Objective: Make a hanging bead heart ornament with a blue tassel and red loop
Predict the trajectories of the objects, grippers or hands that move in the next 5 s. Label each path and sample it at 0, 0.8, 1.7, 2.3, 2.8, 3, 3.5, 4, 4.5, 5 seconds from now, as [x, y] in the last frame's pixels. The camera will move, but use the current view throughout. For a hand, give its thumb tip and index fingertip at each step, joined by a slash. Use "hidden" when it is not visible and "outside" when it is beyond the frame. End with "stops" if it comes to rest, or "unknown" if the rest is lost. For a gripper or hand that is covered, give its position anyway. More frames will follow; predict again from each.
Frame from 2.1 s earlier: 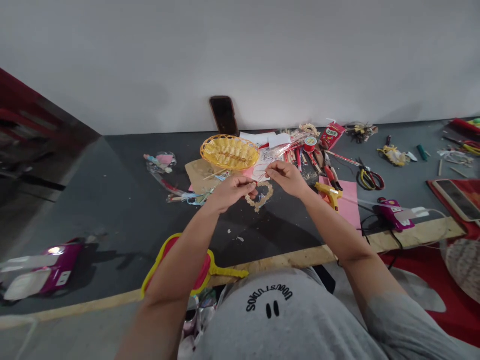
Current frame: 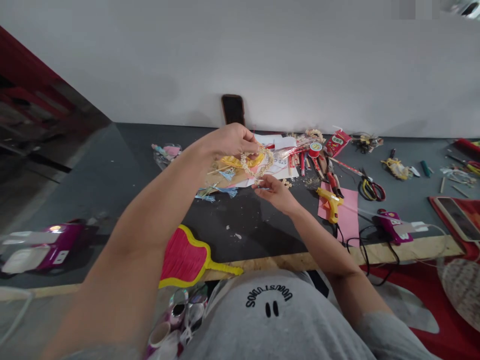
bead heart ornament with blue tassel: [255, 162] [265, 195] [268, 207] stops
left hand: [258, 152]/[255, 155] [268, 187]/[265, 188] [269, 189]/[270, 191] [260, 208]/[263, 204] [260, 211]/[262, 209] [250, 198]/[255, 194] [259, 216]/[261, 209] [259, 217]/[261, 213] [257, 212]/[260, 210] [260, 217]/[265, 214]
right hand: [254, 191]/[257, 180] [276, 238]/[276, 239] [268, 252]/[273, 250] [283, 229]/[277, 225] [285, 230]/[283, 232] [295, 210]/[290, 205] [279, 215]/[272, 208] [277, 214]/[271, 212] [283, 212]/[277, 203] [271, 236]/[275, 235]

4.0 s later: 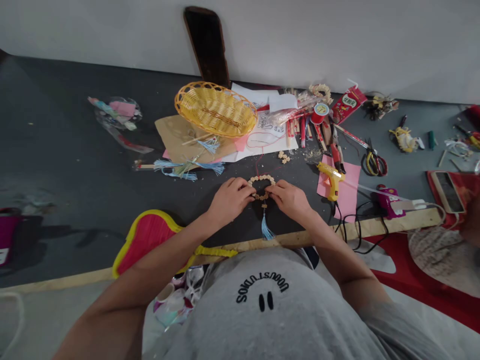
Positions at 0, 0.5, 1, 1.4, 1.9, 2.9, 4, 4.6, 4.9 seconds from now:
left hand: [251, 197]/[253, 193] [249, 192]/[252, 189] [253, 198]/[259, 194] [253, 198]/[259, 195] [246, 211]/[260, 206] [264, 157]/[264, 156] [269, 158]/[265, 157] [265, 160]/[265, 157] [262, 156]/[265, 153]
right hand: [272, 193]/[265, 190] [279, 191]/[272, 182] [265, 217]/[269, 215] [266, 224]/[270, 223] [276, 201]/[272, 199] [284, 169]/[279, 170] [273, 150]/[268, 146] [266, 162]/[264, 164] [264, 164]/[263, 164]

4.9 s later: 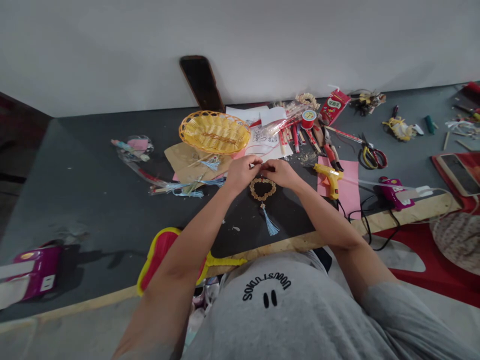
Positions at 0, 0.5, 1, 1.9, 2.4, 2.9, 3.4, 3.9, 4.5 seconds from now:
right hand: [263, 173]/[261, 173] [262, 165]/[263, 166] [264, 167]/[265, 170] [264, 165]/[263, 167] [263, 164]/[260, 163] [262, 166]/[260, 169] stops

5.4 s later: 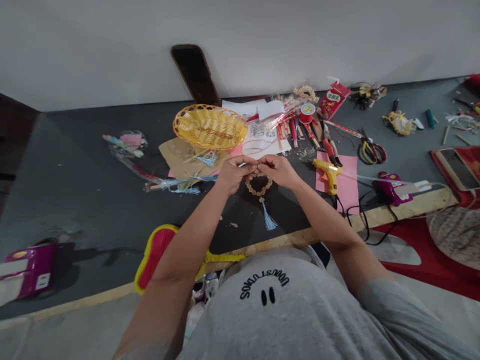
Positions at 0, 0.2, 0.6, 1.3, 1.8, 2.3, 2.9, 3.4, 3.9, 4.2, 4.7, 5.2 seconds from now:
bead heart ornament with blue tassel: [259, 183] [257, 183] [257, 183] [258, 184] [260, 183] [255, 175] [260, 159] [261, 155] [253, 101] [246, 76] [257, 93] [237, 95]
left hand: [261, 167]/[256, 164] [261, 165]/[257, 163] [260, 164]/[255, 163] [255, 164]/[251, 157] [263, 167]/[259, 166] [260, 152]/[257, 155] [265, 121]/[261, 123] [262, 117]/[263, 113] [242, 52]/[248, 47] [239, 32]/[242, 28] [248, 50]/[250, 47] [232, 75]/[237, 76]
right hand: [258, 167]/[257, 170] [261, 166]/[259, 169] [262, 166]/[261, 168] [261, 167]/[261, 171] [260, 167]/[259, 170] [256, 175]/[255, 171] [256, 156]/[254, 156] [255, 154]/[253, 146] [274, 171]/[272, 158] [263, 193]/[256, 187] [261, 195]/[254, 192] [261, 195]/[253, 193]

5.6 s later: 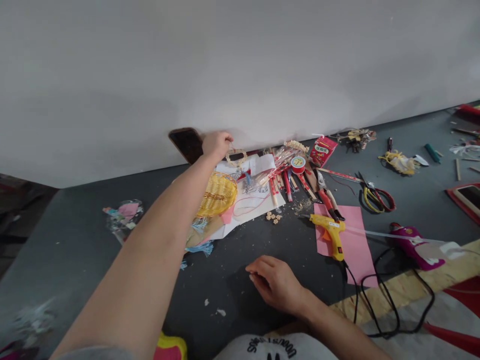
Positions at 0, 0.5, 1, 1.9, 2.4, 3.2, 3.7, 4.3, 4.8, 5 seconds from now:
larger bead heart ornament with pale tassel: [295, 147] [295, 147] [295, 147] [295, 129] [301, 110] [285, 90] [299, 104] [271, 140] [228, 257] [227, 258]
left hand: [228, 142]/[233, 142] [224, 144]/[230, 142] [214, 188]/[205, 159] [180, 306]/[179, 291] [236, 240]/[239, 224] [273, 135]/[275, 136] [272, 144]/[274, 144] [266, 193]/[280, 197] [216, 245]/[222, 231] [213, 260]/[210, 241]
right hand: [253, 276]/[245, 275] [252, 277]/[244, 277] [258, 282]/[245, 276] [300, 131]/[298, 127] [310, 111]/[308, 104] [297, 91]/[295, 81] [309, 110]/[308, 101] [285, 150]/[290, 139] [253, 255]/[229, 260] [250, 262]/[247, 226]

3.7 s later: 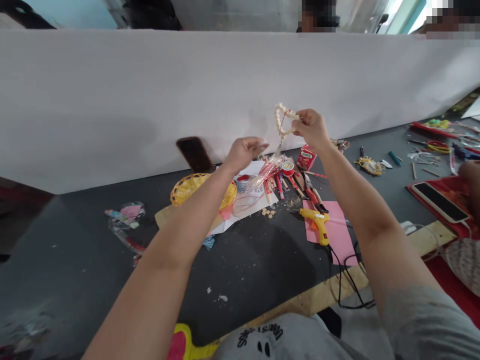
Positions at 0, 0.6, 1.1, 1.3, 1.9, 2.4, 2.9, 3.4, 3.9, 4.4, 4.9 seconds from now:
larger bead heart ornament with pale tassel: [286, 119] [266, 142] [234, 233] [232, 236] [235, 244] [248, 231] [253, 227] [251, 227] [247, 220] [239, 213] [247, 188]
left hand: [265, 148]/[267, 148] [262, 183]/[273, 188] [223, 224]/[227, 215] [220, 237]/[217, 225] [231, 239]/[231, 234] [217, 223]/[247, 220] [250, 235]/[250, 219] [224, 209]/[257, 214] [227, 205]/[251, 211] [219, 199]/[235, 198] [223, 184]/[245, 183]
right hand: [293, 123]/[292, 117] [276, 148]/[279, 141] [253, 228]/[236, 230] [251, 236]/[248, 209] [247, 244]/[247, 247] [245, 209]/[252, 217] [249, 201]/[257, 207] [246, 196]/[258, 202] [252, 190]/[255, 195] [249, 195]/[249, 195] [256, 161]/[257, 166]

